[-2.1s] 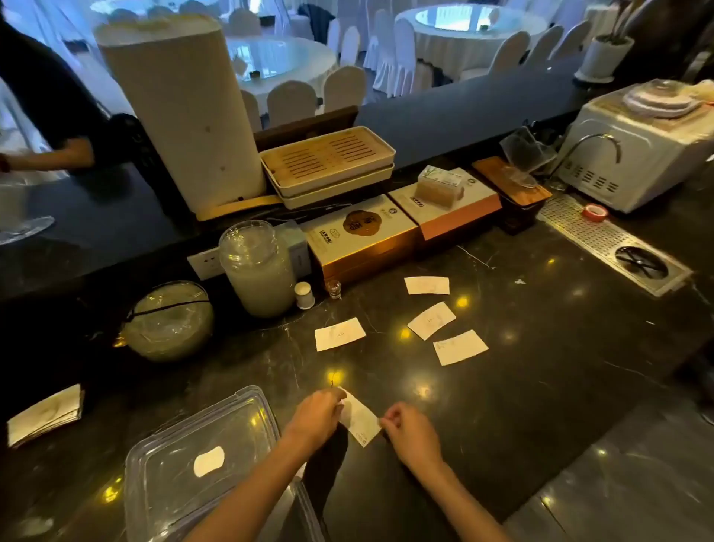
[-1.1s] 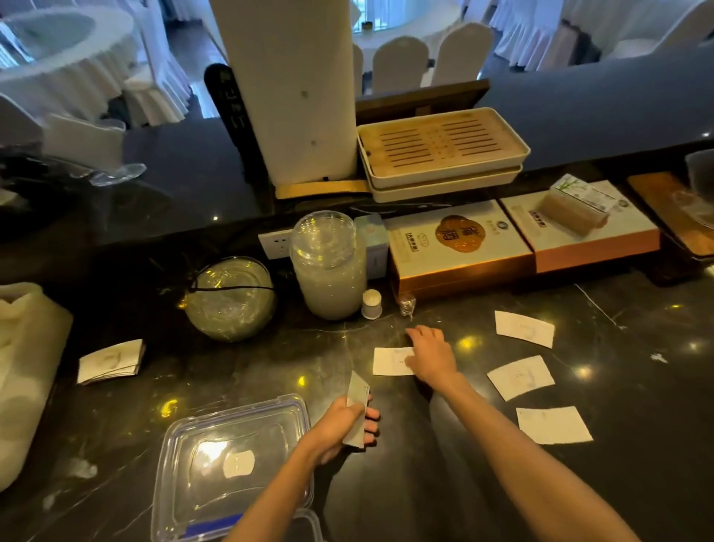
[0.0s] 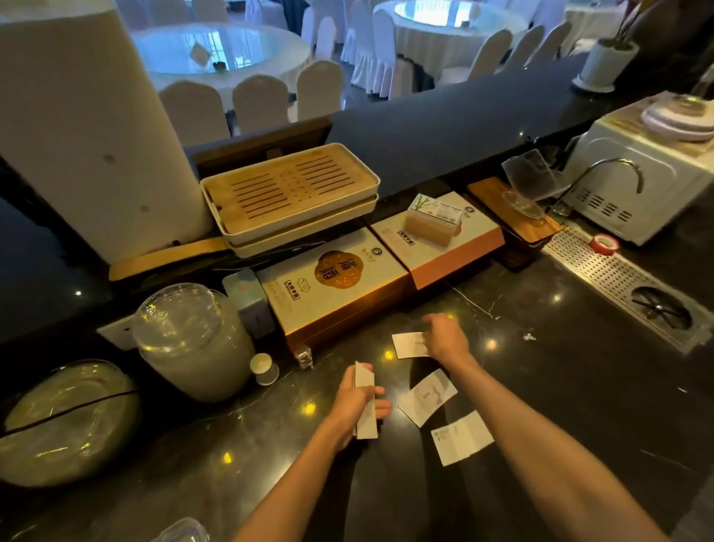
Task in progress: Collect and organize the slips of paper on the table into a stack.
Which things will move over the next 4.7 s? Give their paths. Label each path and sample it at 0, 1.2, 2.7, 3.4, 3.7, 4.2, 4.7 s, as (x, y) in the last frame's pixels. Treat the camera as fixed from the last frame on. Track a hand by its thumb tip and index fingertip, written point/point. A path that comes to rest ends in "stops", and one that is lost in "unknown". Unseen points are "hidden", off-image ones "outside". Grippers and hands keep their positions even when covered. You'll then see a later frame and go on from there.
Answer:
white paper slips: (365, 400) (345, 406) (319, 484) outside outside outside outside
white paper slip: (462, 437) (462, 437) (418, 461) hidden hidden hidden hidden
left hand: (376, 394)/(373, 370) (352, 392)/(351, 376) (337, 465)/(336, 440) outside/(313, 529) outside/(345, 496) outside/(342, 517) outside
right hand: (429, 335)/(425, 318) (418, 385)/(431, 358) (437, 448)/(436, 429) (327, 515)/outside (352, 538)/(339, 504) outside/(407, 524) outside

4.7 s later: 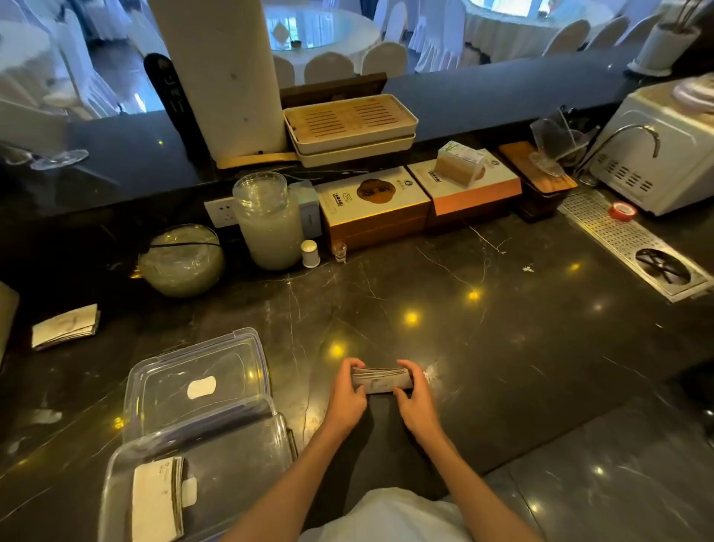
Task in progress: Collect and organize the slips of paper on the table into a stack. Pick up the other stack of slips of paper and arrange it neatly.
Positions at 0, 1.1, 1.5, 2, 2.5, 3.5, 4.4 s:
white paper slips: (380, 379) (311, 370) (130, 356) (43, 281) (49, 327) hidden (70, 320)
small stack of paper slips: (65, 326) (65, 326) (65, 326) (65, 326) (65, 326) (35, 347) hidden
left hand: (365, 388)/(365, 368) (292, 367)/(289, 358) (107, 359)/(110, 359) (30, 300)/(47, 307) (45, 322)/(50, 344) (82, 330)/(70, 304) (45, 314)/(62, 313)
right hand: (396, 392)/(396, 364) (326, 374)/(325, 355) (145, 351)/(150, 344) (33, 278)/(52, 263) (56, 328)/(47, 317) (60, 310)/(72, 288) (92, 302)/(87, 292)

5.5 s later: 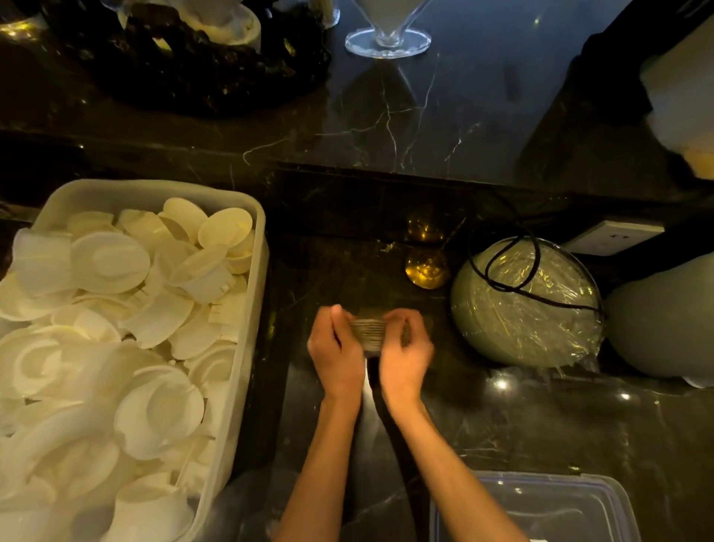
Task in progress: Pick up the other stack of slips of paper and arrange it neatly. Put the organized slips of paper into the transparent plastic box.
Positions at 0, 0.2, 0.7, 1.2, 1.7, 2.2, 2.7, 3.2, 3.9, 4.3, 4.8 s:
white paper slips: (369, 334) (369, 347) (468, 513) outside outside outside outside outside outside outside outside
left hand: (336, 311)/(352, 321) (336, 327)/(351, 334) (459, 457)/(439, 473) outside outside outside outside outside outside outside outside
right hand: (399, 319)/(388, 321) (401, 332)/(390, 333) (465, 414)/(472, 438) outside outside outside outside outside outside outside outside

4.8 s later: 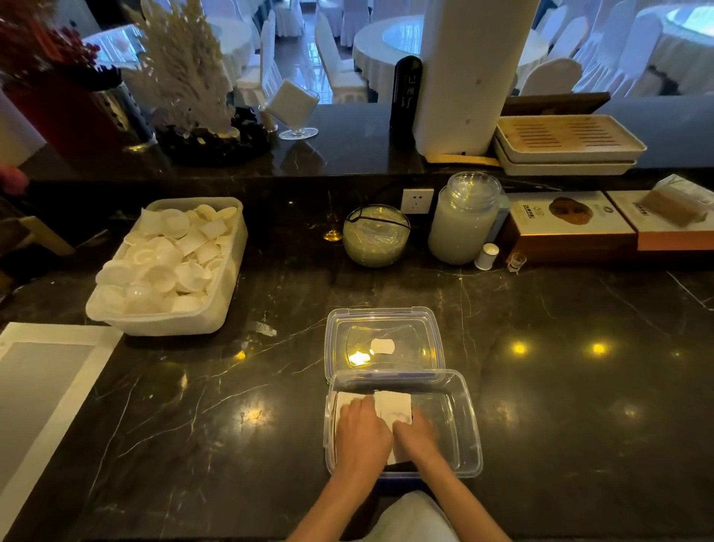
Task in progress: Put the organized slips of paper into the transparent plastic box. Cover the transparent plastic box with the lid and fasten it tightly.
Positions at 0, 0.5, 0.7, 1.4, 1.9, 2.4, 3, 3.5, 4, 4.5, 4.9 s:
transparent plastic lid: (383, 343) (383, 343) (383, 343) (383, 344) (384, 347) (387, 306) (397, 378) (399, 417) stops
left hand: (378, 417)/(377, 398) (391, 434)/(394, 416) (389, 432)/(393, 418) (329, 338)/(321, 336) (328, 347)/(327, 340) (329, 307)/(334, 304) (337, 365)/(330, 350) (340, 403)/(339, 391) (340, 408)/(328, 391) stops
right hand: (397, 426)/(401, 410) (399, 425)/(392, 423) (393, 426)/(393, 426) (443, 329)/(436, 332) (437, 343)/(435, 341) (453, 301)/(444, 303) (457, 374)/(458, 365) (462, 406)/(470, 389) (462, 413)/(469, 394) (467, 413)/(473, 400) (469, 412)/(476, 405)

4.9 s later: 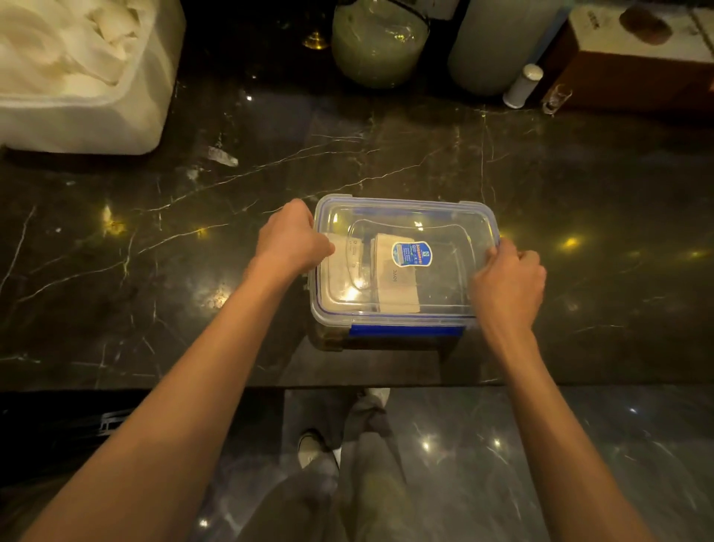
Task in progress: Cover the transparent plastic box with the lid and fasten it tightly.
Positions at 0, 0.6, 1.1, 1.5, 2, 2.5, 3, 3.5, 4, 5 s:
white paper slips: (396, 276) (399, 266) (403, 254) (411, 242) (450, 232) (465, 223) (465, 223) (465, 223) (470, 198) (363, 129)
transparent plastic box: (402, 279) (401, 270) (409, 255) (405, 255) (423, 253) (423, 251) (429, 251) (427, 250) (438, 234) (356, 158)
transparent plastic lid: (405, 262) (404, 253) (413, 238) (410, 236) (433, 234) (433, 234) (434, 235) (433, 234) (443, 218) (356, 137)
left hand: (332, 245)/(317, 224) (367, 218)/(352, 190) (363, 213)/(344, 189) (361, 255)/(327, 238) (394, 235)/(336, 225) (401, 233)/(362, 210) (400, 224)/(378, 197) (403, 222)/(379, 194) (441, 259)/(426, 259) (293, 169)/(296, 180)
right hand: (498, 252)/(504, 248) (492, 227)/(493, 215) (454, 242)/(500, 230) (437, 211)/(465, 170) (458, 219)/(499, 191) (462, 218)/(495, 189) (474, 235)/(492, 236) (475, 241)/(484, 235) (474, 181)/(461, 166) (422, 169)/(419, 166)

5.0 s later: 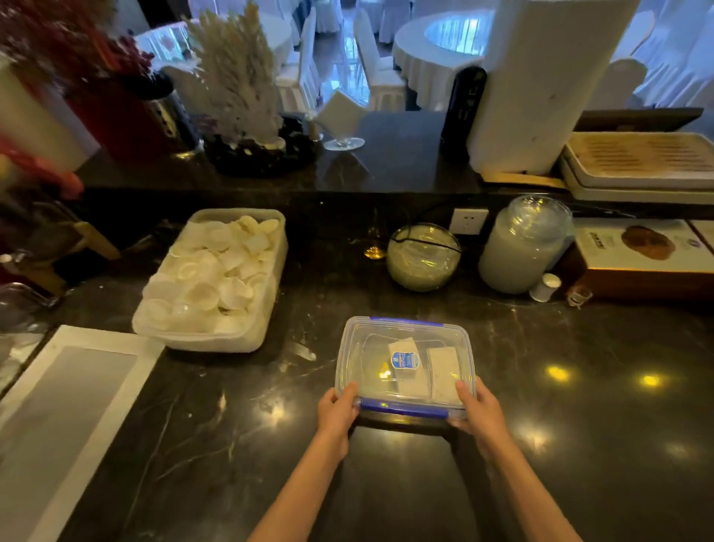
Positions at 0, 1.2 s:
white paper slips: (409, 369) (334, 300)
transparent plastic box: (405, 375) (331, 306)
transparent plastic lid: (405, 363) (331, 295)
left hand: (357, 388)/(359, 392) (308, 350)/(306, 315)
right hand: (458, 386)/(456, 377) (355, 350)/(368, 313)

